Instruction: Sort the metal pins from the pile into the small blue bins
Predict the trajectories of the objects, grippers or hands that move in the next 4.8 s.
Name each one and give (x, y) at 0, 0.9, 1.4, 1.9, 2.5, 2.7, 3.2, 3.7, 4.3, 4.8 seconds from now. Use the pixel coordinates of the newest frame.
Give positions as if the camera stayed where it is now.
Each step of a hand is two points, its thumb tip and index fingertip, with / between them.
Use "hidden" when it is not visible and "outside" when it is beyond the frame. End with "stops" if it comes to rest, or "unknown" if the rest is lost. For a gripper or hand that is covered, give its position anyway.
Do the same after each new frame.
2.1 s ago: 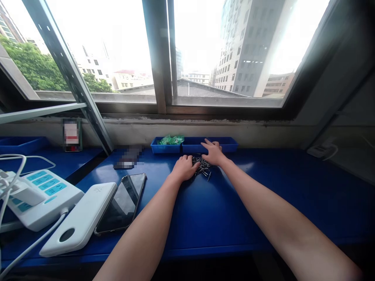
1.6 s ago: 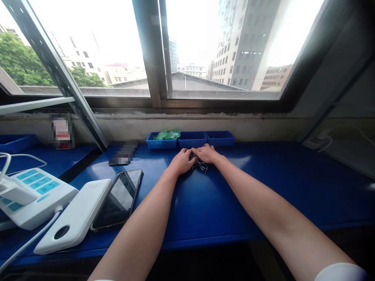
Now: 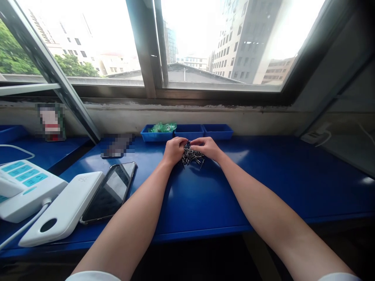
left hand: (185, 141)/(189, 141) (181, 144)/(182, 141) (185, 145)/(186, 147) (186, 145)/(186, 148) (186, 143)/(185, 137) (188, 144)/(190, 142) (185, 142)/(187, 141) (173, 146)/(174, 144) (192, 145)/(185, 146) (199, 153)/(192, 146)
right hand: (191, 148)/(189, 144) (205, 139)/(214, 129) (201, 142)/(199, 144) (194, 145)/(194, 147) (198, 140)/(198, 143) (197, 142)/(196, 145) (197, 141)/(195, 138) (208, 142)/(212, 130) (205, 146)/(207, 146) (199, 147)/(199, 149)

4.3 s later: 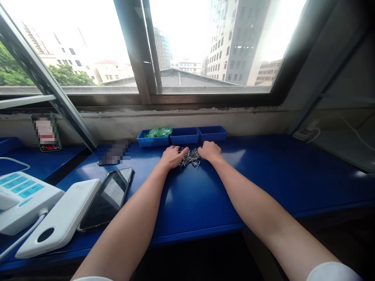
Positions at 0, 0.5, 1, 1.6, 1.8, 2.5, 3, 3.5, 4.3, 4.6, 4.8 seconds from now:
left hand: (187, 148)/(181, 149) (194, 156)/(188, 149) (187, 147)/(184, 140) (187, 147)/(187, 148) (187, 147)/(187, 147) (177, 146)/(174, 145) (177, 147)/(174, 145) (178, 147)/(174, 145) (180, 147)/(179, 146) (183, 145)/(183, 142) (188, 147)/(189, 143)
right hand: (200, 148)/(202, 149) (194, 149)/(195, 151) (194, 139)/(194, 142) (189, 141)/(191, 145) (189, 142)/(189, 144) (196, 145)/(199, 131) (195, 145)/(198, 132) (199, 141)/(198, 142) (193, 145)/(194, 146) (193, 138)/(194, 139) (190, 141)/(191, 141)

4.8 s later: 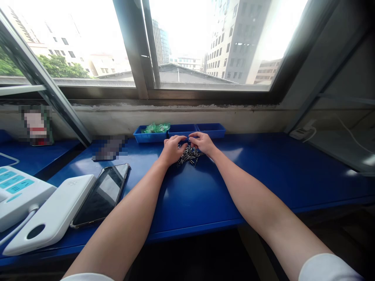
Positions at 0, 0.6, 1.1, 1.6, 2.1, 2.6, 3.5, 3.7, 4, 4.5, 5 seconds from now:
left hand: (186, 144)/(187, 139) (185, 143)/(185, 144) (174, 143)/(171, 143) (178, 145)/(179, 149) (178, 145)/(178, 146) (179, 146)/(178, 146) (182, 146)/(178, 146) (182, 146)/(178, 146) (182, 145)/(178, 145) (186, 144)/(185, 147) (189, 146)/(185, 147)
right hand: (188, 138)/(189, 137) (188, 137)/(188, 141) (198, 135)/(202, 125) (198, 137)/(203, 125) (190, 143)/(194, 129) (192, 141)/(195, 128) (194, 141)/(194, 145) (195, 143)/(197, 145) (199, 144)/(200, 146) (188, 143)/(189, 142) (189, 143)/(185, 142)

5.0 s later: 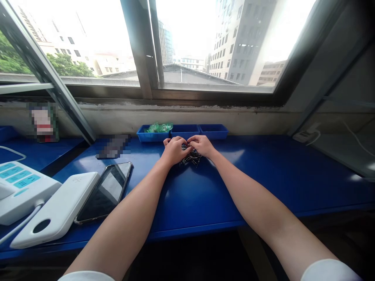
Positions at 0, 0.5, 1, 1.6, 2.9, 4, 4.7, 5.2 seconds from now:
left hand: (192, 147)/(188, 147) (186, 143)/(187, 145) (185, 143)/(186, 145) (186, 143)/(183, 138) (175, 144)/(173, 142) (181, 146)/(183, 147) (185, 145)/(187, 145) (183, 144)/(185, 147)
right hand: (191, 143)/(187, 142) (190, 143)/(186, 143) (189, 145)/(185, 141) (194, 142)/(190, 136) (198, 144)/(199, 130) (192, 146)/(190, 145) (191, 143)/(192, 147) (188, 143)/(188, 145)

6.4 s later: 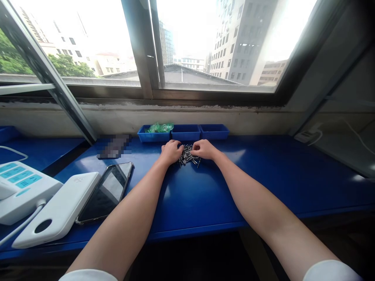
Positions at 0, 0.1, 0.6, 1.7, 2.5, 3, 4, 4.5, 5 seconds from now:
right hand: (191, 152)/(194, 154) (191, 153)/(194, 155) (191, 147)/(193, 151) (193, 139)/(192, 140) (206, 142)/(210, 129) (206, 141)/(209, 128) (189, 150)/(186, 147) (189, 150)/(190, 148) (190, 143)/(188, 141)

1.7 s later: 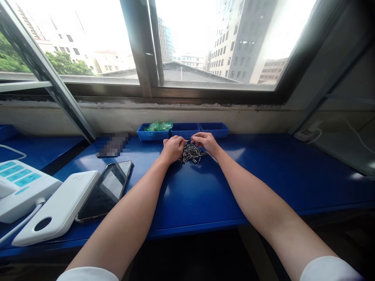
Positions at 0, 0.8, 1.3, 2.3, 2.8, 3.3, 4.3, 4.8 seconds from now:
left hand: (185, 140)/(186, 143) (186, 146)/(182, 144) (186, 147)/(183, 144) (179, 145)/(181, 148) (179, 145)/(182, 148) (186, 143)/(187, 140) (185, 140)/(184, 148) (180, 140)/(179, 138)
right hand: (193, 137)/(192, 139) (206, 140)/(210, 128) (206, 140)/(209, 126) (189, 148)/(186, 145) (189, 149)/(190, 146) (190, 141)/(188, 139) (190, 140)/(189, 140) (206, 138)/(208, 125)

